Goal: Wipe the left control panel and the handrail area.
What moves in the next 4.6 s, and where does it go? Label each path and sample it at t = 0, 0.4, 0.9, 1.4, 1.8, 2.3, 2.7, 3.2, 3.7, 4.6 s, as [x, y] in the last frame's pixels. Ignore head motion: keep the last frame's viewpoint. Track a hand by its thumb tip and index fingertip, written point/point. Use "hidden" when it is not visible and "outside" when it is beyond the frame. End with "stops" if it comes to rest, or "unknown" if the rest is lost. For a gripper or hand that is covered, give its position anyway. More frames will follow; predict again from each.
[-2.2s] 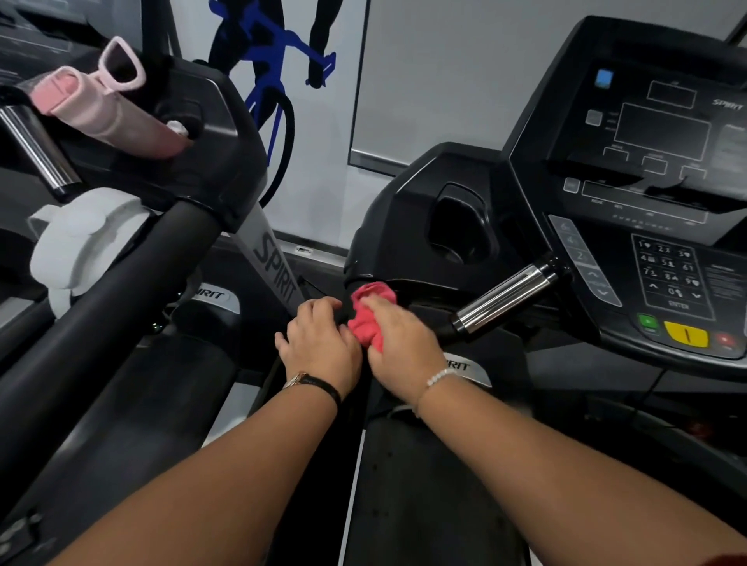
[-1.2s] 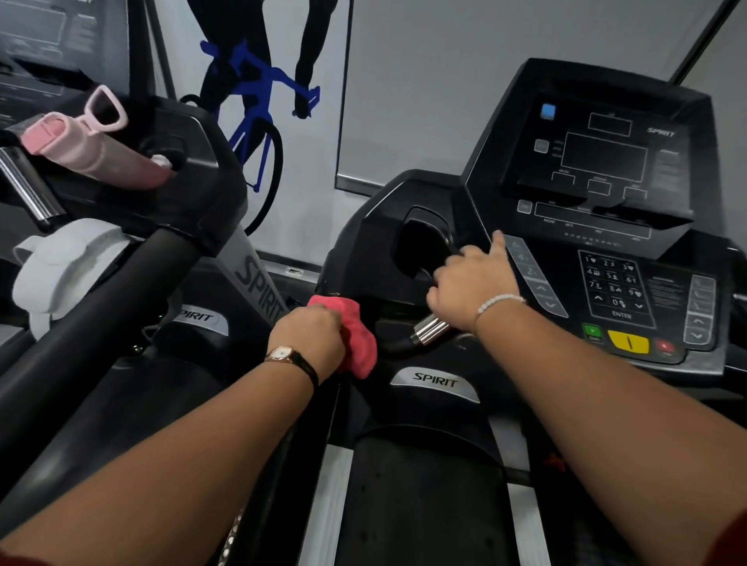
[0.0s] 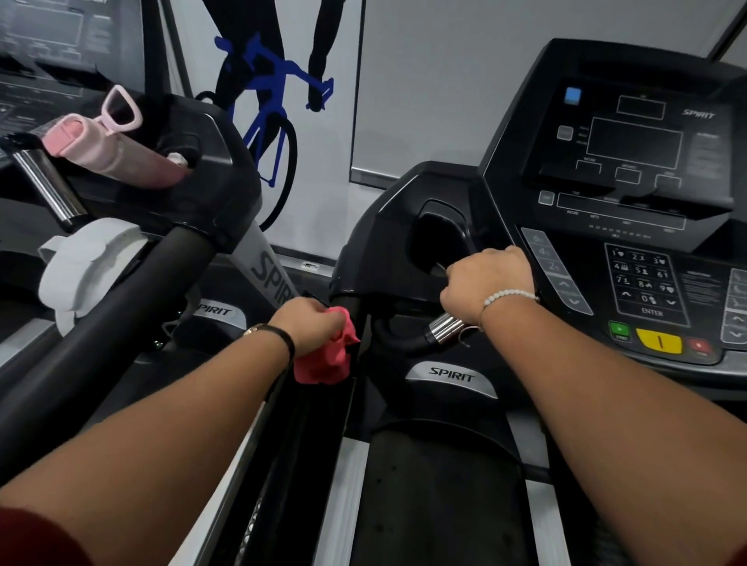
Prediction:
pink towel: [327, 350] [336, 340] [337, 344] [349, 319] [362, 328] [347, 327] [319, 368] [326, 345] [359, 352] [344, 349]
left hand: [340, 314]/[333, 328] [351, 339]/[359, 294] [355, 336]/[342, 329] [356, 362]/[336, 302] [353, 334]/[344, 315] [352, 378]/[341, 310] [364, 403]/[365, 384] [390, 397]/[367, 385] [383, 391]/[347, 304] [352, 355]/[317, 340]

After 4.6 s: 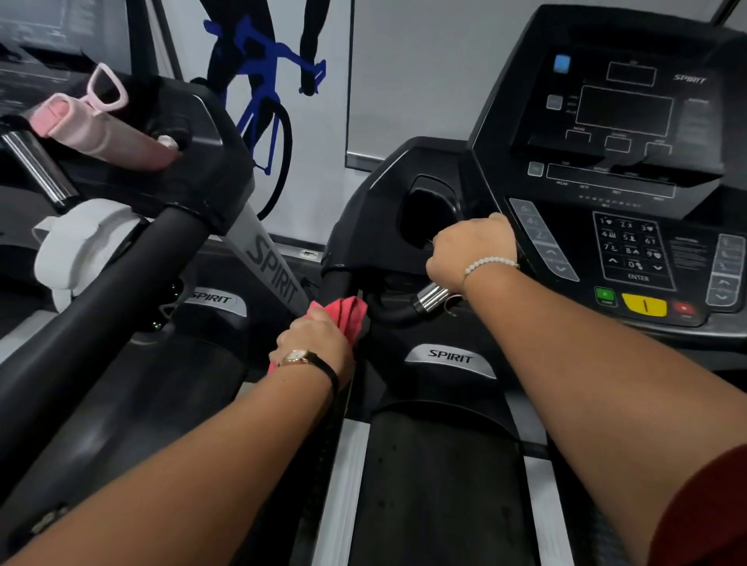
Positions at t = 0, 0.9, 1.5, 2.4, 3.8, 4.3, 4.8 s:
pink towel: [335, 321] [320, 339] [310, 335] [308, 339] [281, 397] [305, 362] [328, 359]
left hand: [343, 326]/[309, 314] [353, 367]/[351, 325] [159, 367]/[201, 345] [129, 375]/[157, 357] [133, 377]/[158, 369] stops
right hand: [447, 250]/[451, 265] [429, 248]/[434, 253] [289, 348]/[341, 306] [296, 357]/[326, 308] [274, 422]/[289, 363] [300, 376]/[331, 351] [291, 370]/[307, 366]

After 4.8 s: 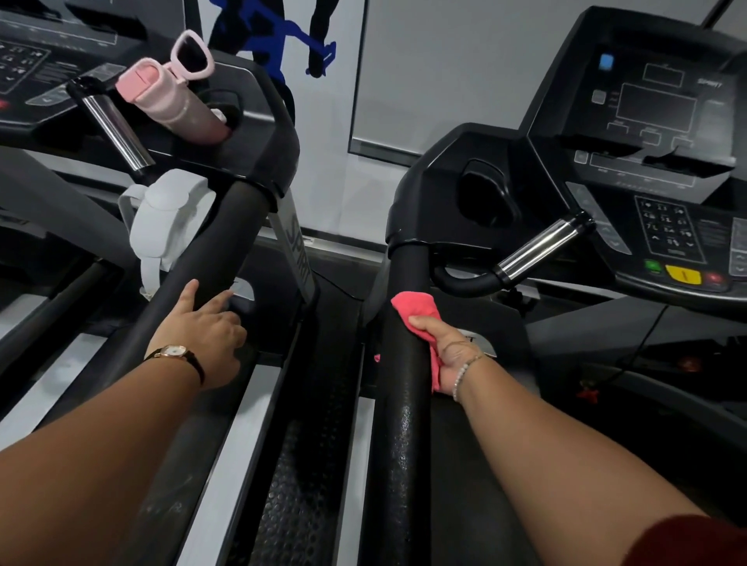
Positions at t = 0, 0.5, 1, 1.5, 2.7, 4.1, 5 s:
pink towel: [421, 322] [390, 335] [401, 343] [400, 335] [402, 369] [424, 448] [425, 486]
left hand: [236, 345]/[246, 337] [241, 348]/[246, 336] [238, 348]/[238, 340] [239, 351]/[241, 341] [246, 351]/[250, 342] [447, 444]/[460, 426] [435, 470]/[451, 452]
right hand: [396, 331]/[392, 331] [364, 366]/[386, 323] [354, 388]/[360, 370] [401, 335]/[430, 309] [394, 364]/[419, 357] [459, 375]/[422, 325] [466, 386]/[423, 328]

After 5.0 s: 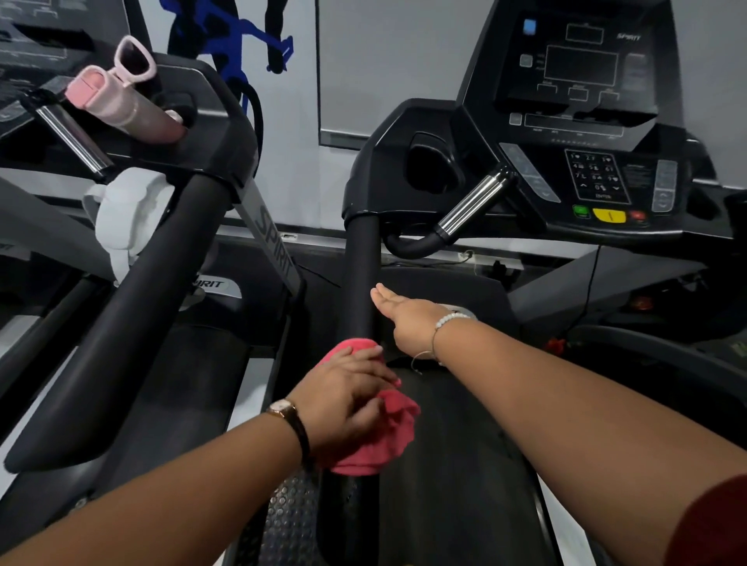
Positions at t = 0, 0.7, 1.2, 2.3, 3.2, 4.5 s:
pink towel: [373, 414] [366, 380] [370, 380] [363, 375] [362, 405] [344, 490]
left hand: [379, 399]/[398, 386] [392, 380]/[355, 319] [396, 397]/[353, 322] [346, 319]/[378, 298] [359, 340]/[378, 312] [352, 344]/[374, 316]
right hand: [411, 331]/[372, 286] [402, 331]/[371, 285] [397, 329]/[375, 292] [343, 382]/[368, 327] [320, 430]/[370, 379] [343, 492]/[336, 475]

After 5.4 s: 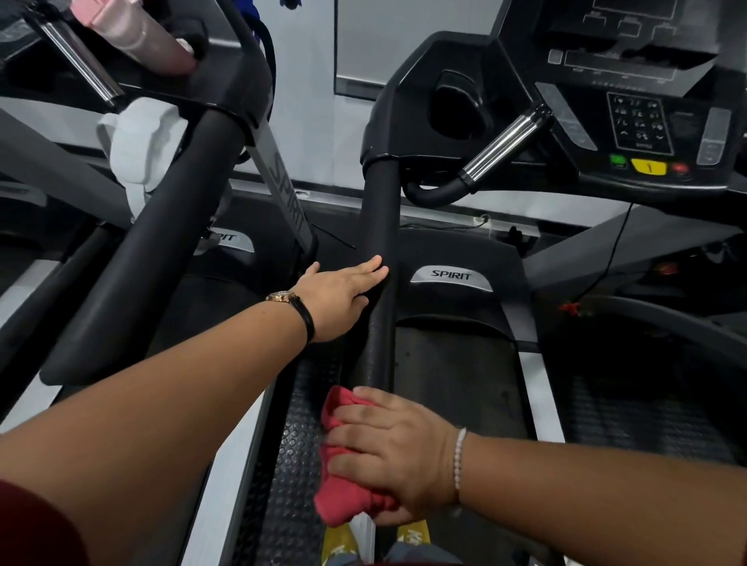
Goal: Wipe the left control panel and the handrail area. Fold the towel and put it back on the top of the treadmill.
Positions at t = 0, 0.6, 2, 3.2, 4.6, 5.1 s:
pink towel: [348, 461] [353, 465] [346, 462] [397, 320] [631, 68] [629, 1]
left hand: [361, 296]/[387, 265] [360, 297]/[386, 266] [365, 298]/[361, 243] [375, 243]/[376, 252] outside outside
right hand: [368, 510]/[333, 460] [379, 485]/[351, 486] [380, 505]/[348, 493] [382, 292]/[367, 270] [667, 8]/outside outside

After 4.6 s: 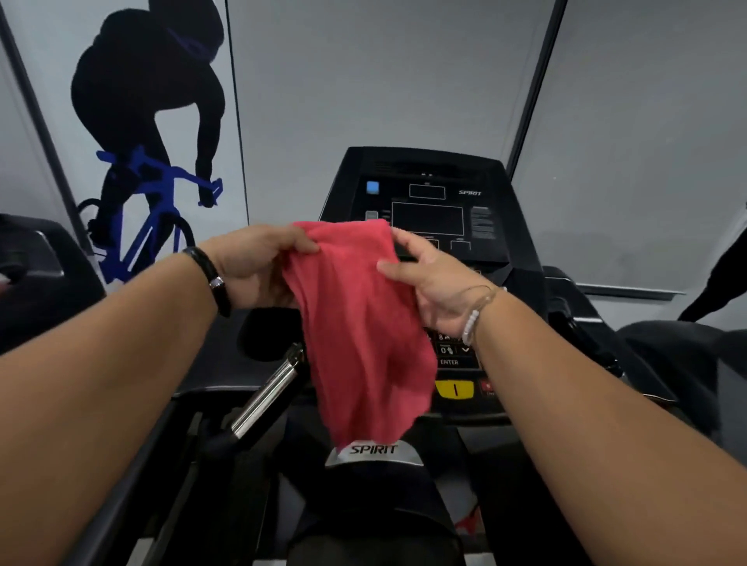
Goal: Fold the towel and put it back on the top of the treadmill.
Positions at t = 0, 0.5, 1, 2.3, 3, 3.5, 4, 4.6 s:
pink towel: [360, 324] [377, 247] [397, 197] [432, 234] [427, 215] [429, 186] [421, 172] [408, 174]
left hand: [317, 263]/[334, 254] [362, 224]/[370, 219] [385, 152]/[368, 139] [410, 230]/[403, 230] [404, 209]/[400, 198] [402, 169]/[401, 157] [403, 168]/[402, 159] [408, 149]/[400, 146]
right hand: [370, 275]/[370, 238] [409, 213]/[442, 171] [443, 184]/[446, 133] [454, 234]/[460, 240] [448, 211]/[456, 209] [460, 177]/[473, 166] [451, 153]/[448, 145] [412, 163]/[416, 144]

